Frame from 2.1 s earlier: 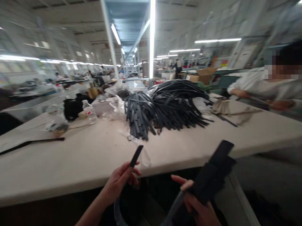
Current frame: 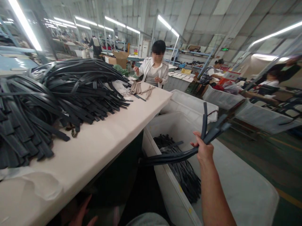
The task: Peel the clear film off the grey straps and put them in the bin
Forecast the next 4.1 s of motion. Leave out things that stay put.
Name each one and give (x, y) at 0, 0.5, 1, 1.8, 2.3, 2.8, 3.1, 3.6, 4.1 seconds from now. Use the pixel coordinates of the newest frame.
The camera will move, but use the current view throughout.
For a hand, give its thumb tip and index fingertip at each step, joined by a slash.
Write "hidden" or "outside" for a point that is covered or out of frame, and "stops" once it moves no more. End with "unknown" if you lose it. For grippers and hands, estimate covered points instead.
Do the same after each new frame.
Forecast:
bunch of grey straps: (204, 142) (176, 153) (122, 164) (77, 198) (93, 198) (117, 175) (112, 171) (92, 160) (112, 162)
clear film strip: (40, 182) (40, 182) (40, 182) (40, 182) (40, 182) (50, 179) (29, 174) (81, 199) (61, 176)
right hand: (194, 135)/(195, 133) (168, 153)/(162, 145) (114, 166)/(104, 160) (84, 223)/(91, 219) unknown

